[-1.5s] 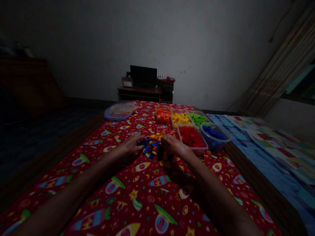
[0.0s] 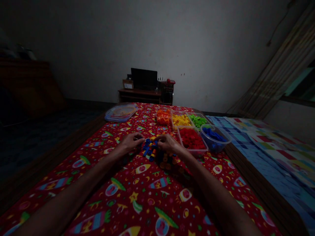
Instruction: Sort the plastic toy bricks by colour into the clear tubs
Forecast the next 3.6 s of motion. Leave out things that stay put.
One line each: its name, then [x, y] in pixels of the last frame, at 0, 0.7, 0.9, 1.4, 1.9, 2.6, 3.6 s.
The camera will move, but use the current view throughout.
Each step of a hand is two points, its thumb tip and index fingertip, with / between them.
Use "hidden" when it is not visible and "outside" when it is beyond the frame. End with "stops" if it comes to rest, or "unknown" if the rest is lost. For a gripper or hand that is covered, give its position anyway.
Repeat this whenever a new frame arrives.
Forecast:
left hand: [147, 139]/[144, 141] [150, 133]/[154, 134] [144, 133]/[148, 131] [148, 146]/[152, 138] [145, 144]/[148, 139] [141, 146]/[142, 146] [138, 152]/[142, 147]

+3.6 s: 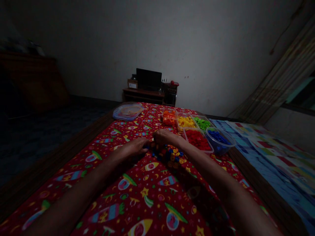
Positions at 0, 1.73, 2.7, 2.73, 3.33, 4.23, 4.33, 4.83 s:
handful of blue bricks: hidden [160, 140] hidden hidden [164, 141] [170, 138] [168, 140] [166, 139]
left hand: [146, 150]/[150, 146] [162, 141]/[162, 125] [166, 144]/[168, 138] [166, 144]/[168, 139] [161, 145]/[160, 146] [154, 148]/[154, 147] [155, 153]/[155, 150] [152, 159]/[155, 154]
right hand: [157, 140]/[156, 141] [157, 133]/[159, 136] unknown

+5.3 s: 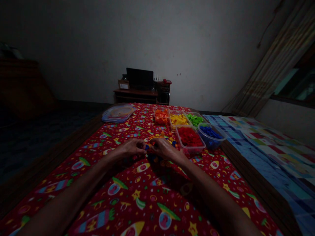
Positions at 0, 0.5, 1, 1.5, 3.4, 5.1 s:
handful of blue bricks: [154, 139] [151, 139] [200, 116] hidden hidden hidden
small bunch of blue bricks: hidden hidden hidden hidden [155, 146] [208, 120]
left hand: [147, 153]/[144, 152] [150, 142]/[144, 139] [155, 140]/[154, 135] [172, 171]/[181, 167] [140, 152]/[142, 152] [152, 153]/[152, 152]
right hand: [152, 148]/[149, 147] [147, 140]/[147, 141] [197, 118]/[194, 117] [210, 113]/[207, 117] [159, 147]/[156, 146] [204, 120]/[201, 121]

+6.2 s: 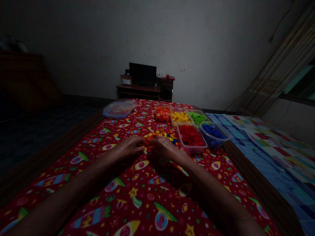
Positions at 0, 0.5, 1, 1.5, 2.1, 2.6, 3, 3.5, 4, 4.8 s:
few blue bricks: hidden [157, 140] [153, 135] [155, 134] hidden hidden hidden hidden hidden hidden
left hand: [144, 149]/[144, 149] [149, 146]/[152, 145] [143, 136]/[144, 132] [147, 137]/[146, 130] [145, 135]/[146, 134] unknown
right hand: [156, 149]/[152, 148] [164, 142]/[158, 139] [157, 138]/[153, 140] [154, 137]/[150, 137] [188, 129]/[185, 125] [160, 154]/[160, 141] [150, 147]/[154, 138] [160, 147]/[153, 144] [153, 154]/[149, 153] [155, 150]/[152, 148]

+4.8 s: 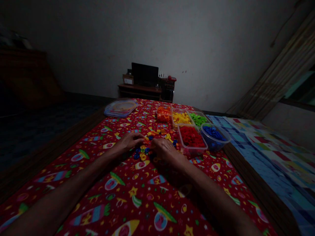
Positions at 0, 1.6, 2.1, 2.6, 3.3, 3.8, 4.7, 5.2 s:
small bunch of orange bricks: hidden [152, 139] [156, 114] hidden hidden hidden hidden hidden
orange toy brick: hidden hidden hidden hidden hidden [149, 131] [146, 125] [144, 126]
left hand: [146, 141]/[145, 142] [156, 136]/[158, 137] [158, 113]/[156, 111] unknown
right hand: [156, 150]/[153, 148] [154, 135]/[157, 139] [161, 135]/[162, 140] [156, 139]/[158, 143] [165, 135]/[164, 135] [162, 136]/[159, 136] stops

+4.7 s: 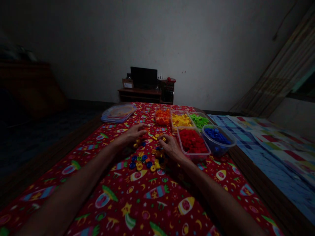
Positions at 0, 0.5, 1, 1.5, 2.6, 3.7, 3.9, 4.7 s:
small bunch of yellow bricks: [163, 139] [163, 140] [166, 139] [169, 133] hidden hidden hidden hidden
left hand: [148, 134]/[150, 131] [141, 123]/[143, 124] [160, 97]/[159, 96] [138, 139]/[140, 138] unknown
right hand: [160, 141]/[156, 142] [160, 142]/[156, 143] [162, 140]/[159, 140] [162, 134]/[162, 137] [176, 139]/[173, 143] [178, 130]/[174, 133] stops

